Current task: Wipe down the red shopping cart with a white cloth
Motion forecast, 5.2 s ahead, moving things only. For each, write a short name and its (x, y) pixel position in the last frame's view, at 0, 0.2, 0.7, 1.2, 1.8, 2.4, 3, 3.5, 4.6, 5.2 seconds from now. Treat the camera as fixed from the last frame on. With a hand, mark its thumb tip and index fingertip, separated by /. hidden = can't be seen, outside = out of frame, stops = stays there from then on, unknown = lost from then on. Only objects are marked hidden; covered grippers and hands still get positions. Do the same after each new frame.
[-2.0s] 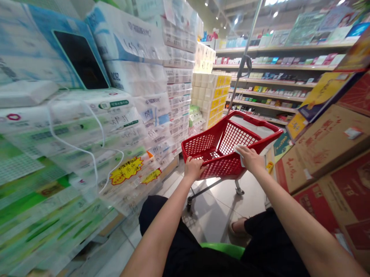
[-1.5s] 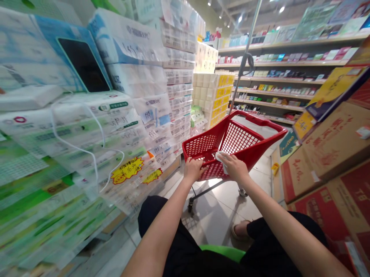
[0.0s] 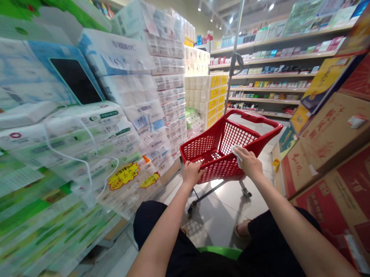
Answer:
white cloth: (237, 154) (219, 159) (236, 156) (213, 163) (214, 168) (222, 172) (231, 172) (239, 175) (228, 176) (232, 176)
left hand: (206, 170)/(201, 168) (206, 169)/(201, 168) (207, 170)/(202, 168) (203, 172)/(202, 165) (212, 175)/(209, 172) (212, 175)/(206, 167) (211, 173)/(211, 170) (215, 176)/(213, 174) (221, 177)/(219, 175) (220, 178)/(220, 175)
right hand: (240, 159)/(233, 149) (224, 166)/(216, 157) (238, 159)/(231, 150) (220, 171)/(210, 161) (220, 179)/(211, 167) (225, 181)/(217, 169) (230, 175)/(226, 166) (242, 175)/(237, 165) (231, 181)/(224, 170) (234, 179)/(228, 170)

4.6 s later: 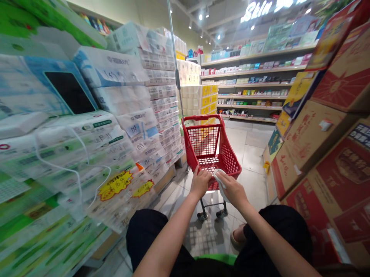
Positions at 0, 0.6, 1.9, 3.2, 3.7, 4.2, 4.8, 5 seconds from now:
red shopping cart: (209, 156) (207, 156) (202, 157) (200, 156) (198, 155) (201, 155) (203, 155) (205, 155)
white cloth: (220, 179) (224, 179) (232, 183) (229, 178) (207, 181) (207, 175) (210, 177) (208, 178)
left hand: (214, 181)/(212, 179) (213, 181)/(213, 178) (208, 185)/(207, 181) (204, 182)/(202, 179) (195, 172)/(198, 166) (207, 180)/(209, 170) (221, 176)/(221, 167) (215, 180)/(219, 172)
right hand: (223, 184)/(216, 173) (226, 182)/(220, 173) (231, 179)/(228, 172) (231, 180)/(226, 170) (209, 180)/(212, 167) (219, 184)/(217, 166) (221, 181)/(217, 173) (224, 181)/(219, 175)

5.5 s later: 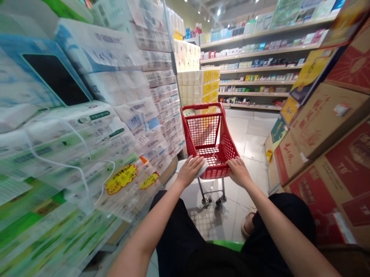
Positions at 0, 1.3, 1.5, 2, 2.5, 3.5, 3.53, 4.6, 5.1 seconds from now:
white cloth: (197, 166) (200, 166) (203, 163) (205, 163) (205, 156) (220, 165) (219, 165) (211, 153) (233, 162)
left hand: (199, 170)/(206, 163) (218, 168)/(219, 164) (215, 169)/(216, 164) (221, 170)/(222, 166) (214, 159)/(216, 156) (240, 170)/(240, 164) (240, 171)/(240, 164) (211, 158)/(218, 152) (229, 170)/(236, 164)
right hand: (231, 171)/(226, 166) (233, 170)/(231, 163) (239, 168)/(232, 161) (225, 175)/(219, 161) (227, 177)/(224, 169) (239, 171)/(236, 169) (239, 171)/(237, 169) (237, 171)/(241, 172) (236, 171)/(239, 171)

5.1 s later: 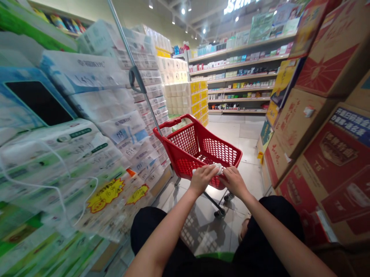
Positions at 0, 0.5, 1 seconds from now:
white cloth: (216, 168) (211, 166) (195, 157)
left hand: (213, 176)/(219, 170) (211, 176)/(216, 167) (194, 166)/(200, 158)

